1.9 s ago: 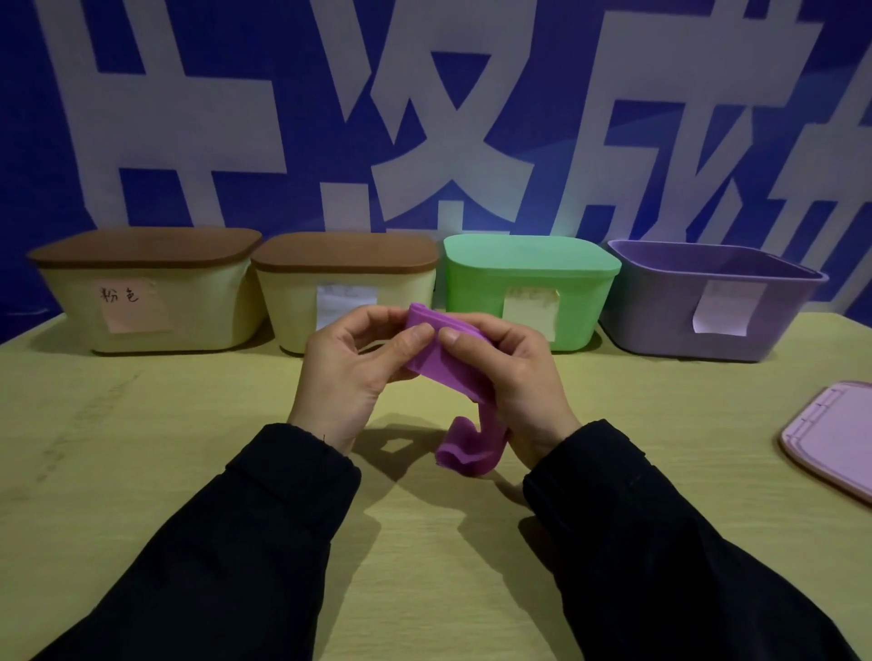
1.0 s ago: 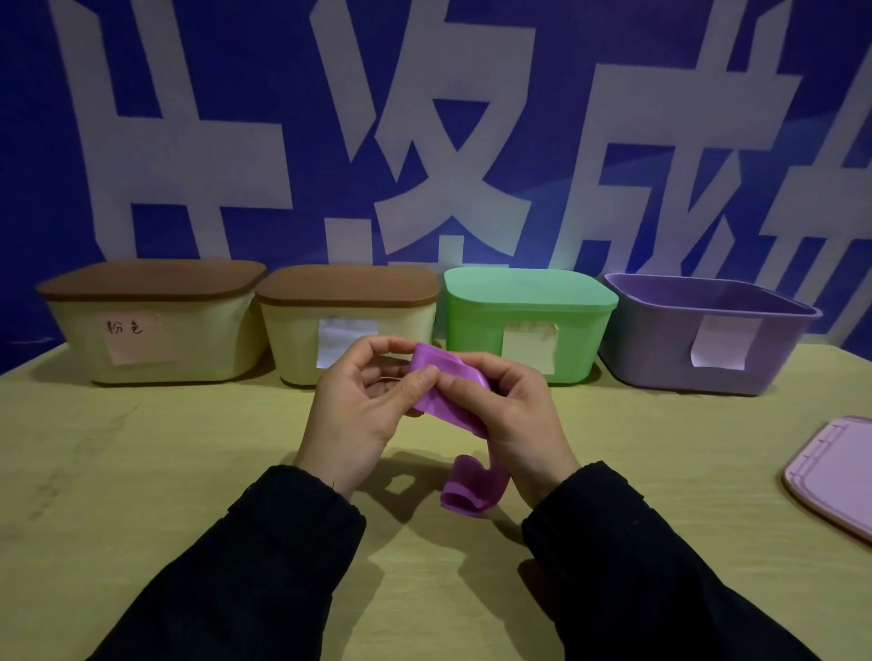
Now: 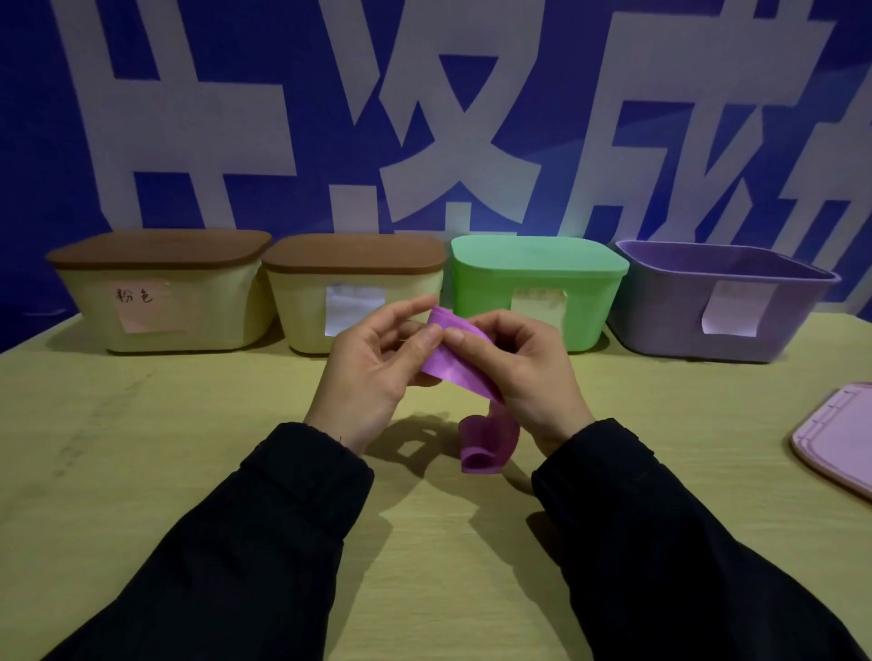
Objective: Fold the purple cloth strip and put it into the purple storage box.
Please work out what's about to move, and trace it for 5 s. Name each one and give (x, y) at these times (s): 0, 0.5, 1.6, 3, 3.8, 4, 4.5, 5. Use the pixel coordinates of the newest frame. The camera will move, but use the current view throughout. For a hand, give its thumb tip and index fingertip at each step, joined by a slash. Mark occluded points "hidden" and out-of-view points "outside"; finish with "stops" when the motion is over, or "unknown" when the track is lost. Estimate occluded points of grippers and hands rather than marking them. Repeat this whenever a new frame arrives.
purple cloth strip: (463, 369) (460, 373) (455, 353) stops
left hand: (435, 330)/(439, 303) (441, 337)/(444, 301) (418, 326)/(408, 305) (423, 332)/(434, 317) (426, 339)/(440, 311) (434, 334)/(442, 316) (444, 345)/(436, 308) (444, 345)/(429, 306)
right hand: (451, 335)/(451, 338) (447, 337)/(450, 337) (464, 349)/(474, 359) (468, 354)/(481, 362) (466, 352)/(482, 359) (463, 352)/(478, 362) (463, 351)/(477, 356) (468, 350)/(479, 349)

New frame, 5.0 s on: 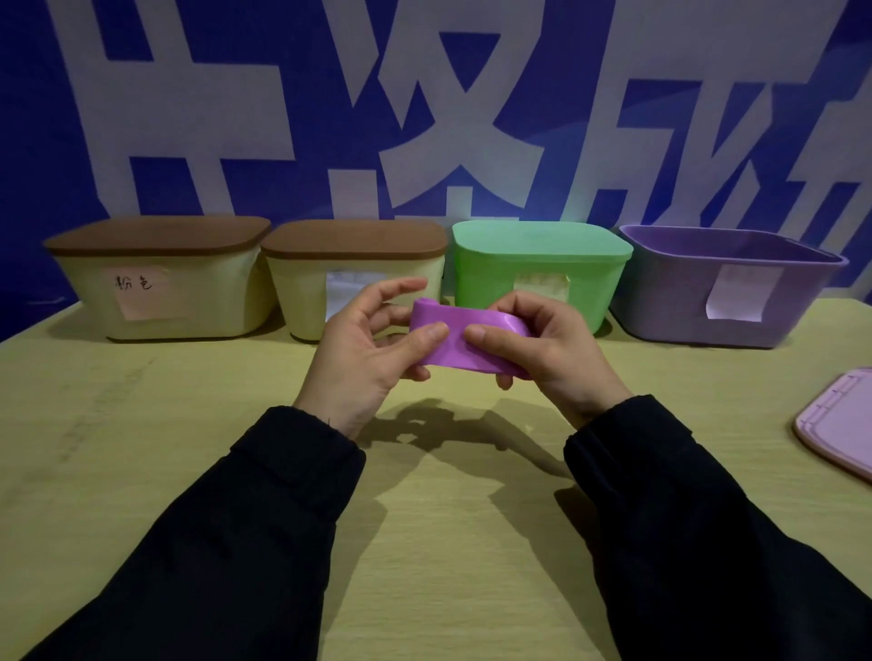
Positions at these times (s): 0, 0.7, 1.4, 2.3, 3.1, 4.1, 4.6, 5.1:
purple cloth strip: (456, 338) (457, 329) (445, 336) (446, 329) (448, 333) (730, 243) hidden hidden
left hand: (446, 329)/(430, 290) (437, 322)/(442, 289) (427, 311)/(444, 301) (440, 314)/(440, 287) (436, 330)/(455, 300) (719, 245)/(726, 226) (701, 235)/(699, 233) (831, 370)/(777, 374)
right hand: (470, 334)/(481, 333) (476, 323)/(482, 310) (466, 336)/(471, 324) (462, 332)/(465, 325) (455, 341)/(462, 322) (732, 257)/(746, 242) (726, 234)/(724, 234) (826, 284)/(821, 290)

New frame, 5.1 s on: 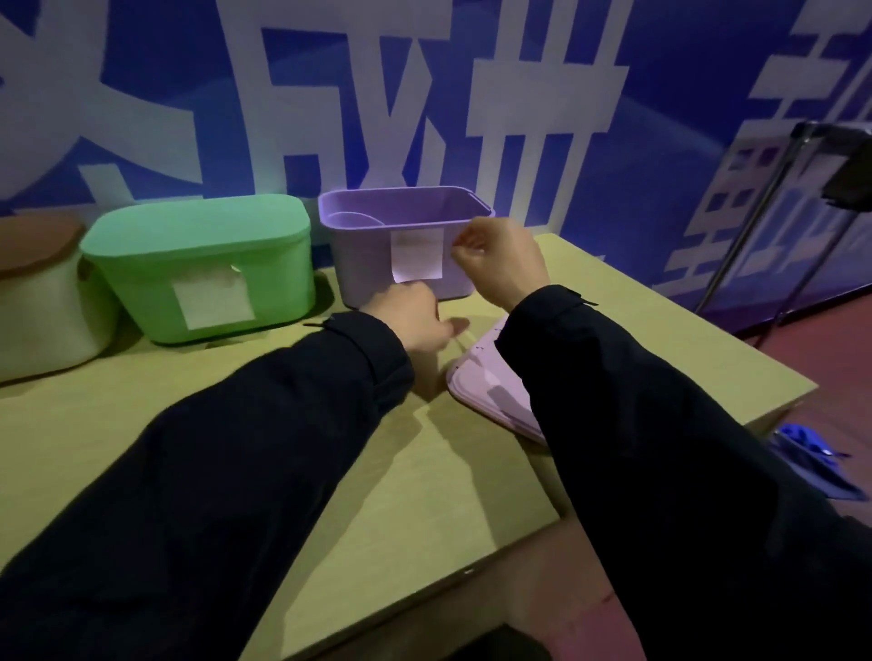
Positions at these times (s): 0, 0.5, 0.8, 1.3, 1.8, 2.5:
pink plastic box lid: (493, 384) (501, 402) (450, 310) (481, 164) (399, 194) (389, 199)
left hand: (462, 322)/(429, 332) (422, 363)/(414, 374) (412, 272)/(418, 287) (363, 240)/(379, 249) (356, 217)/(331, 218) (360, 232)/(361, 222)
right hand: (453, 246)/(453, 250) (482, 345)/(481, 347) (407, 333)/(439, 299) (562, 162)/(575, 156) (476, 198)/(481, 190) (436, 188)/(443, 196)

